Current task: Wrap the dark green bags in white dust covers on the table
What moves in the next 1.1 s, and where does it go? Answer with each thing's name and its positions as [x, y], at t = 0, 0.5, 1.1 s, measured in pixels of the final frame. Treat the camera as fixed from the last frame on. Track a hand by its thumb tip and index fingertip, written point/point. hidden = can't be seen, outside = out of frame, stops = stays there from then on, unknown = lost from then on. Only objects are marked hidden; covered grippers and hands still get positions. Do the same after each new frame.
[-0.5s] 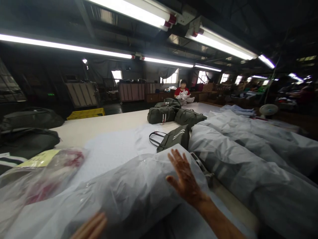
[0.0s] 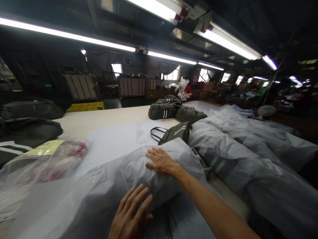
dark green bag in white dust cover: [129, 183] [123, 189] [128, 187]
left hand: [148, 215]/[152, 200] [165, 226]/[169, 220] [154, 177]/[157, 163]
right hand: [146, 165]/[145, 155] [143, 160]/[145, 154] [145, 151]/[144, 153]

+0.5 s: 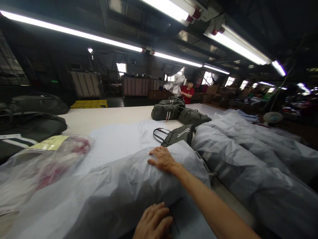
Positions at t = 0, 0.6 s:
left hand: [169, 231]/[173, 224] [158, 178]/[161, 164]
right hand: [147, 160]/[149, 154] [149, 151]/[148, 153]

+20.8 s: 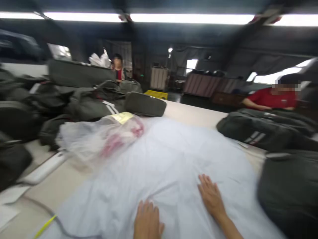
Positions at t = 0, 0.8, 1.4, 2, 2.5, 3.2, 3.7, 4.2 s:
empty white dust cover: [176, 193] [187, 175] [184, 167] [180, 162] [177, 156] stops
left hand: [166, 222]/[164, 209] [181, 173]/[180, 161] [178, 171]/[180, 164] [174, 156]/[173, 159] [173, 164]/[175, 155] [170, 169]/[180, 158] [173, 176]/[184, 169] [176, 174]/[185, 167]
right hand: [196, 184]/[197, 176] [203, 190]/[205, 179] [188, 167]/[191, 158] [189, 165]/[193, 159] [192, 156]/[193, 148] [189, 153]/[189, 148] [190, 153]/[190, 147] [199, 147]/[199, 145]

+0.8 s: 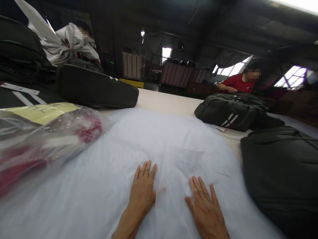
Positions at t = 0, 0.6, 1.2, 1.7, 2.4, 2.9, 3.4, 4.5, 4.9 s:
empty white dust cover: [166, 183] [162, 172] [156, 168] [152, 158] [153, 157] stops
left hand: [159, 183]/[156, 165] [154, 181]/[157, 168] [143, 166]/[141, 172] [144, 176]/[147, 159] [140, 185]/[155, 162] [146, 195]/[162, 176] [150, 189]/[163, 172] [173, 202]/[174, 175] [173, 191]/[168, 174]
right hand: [187, 197]/[189, 180] [167, 171]/[170, 157] [169, 167]/[173, 156] [171, 152]/[171, 142] [168, 149]/[167, 142] [169, 148]/[169, 140] [178, 140]/[178, 136] [171, 146]/[171, 139] [170, 145]/[170, 140]

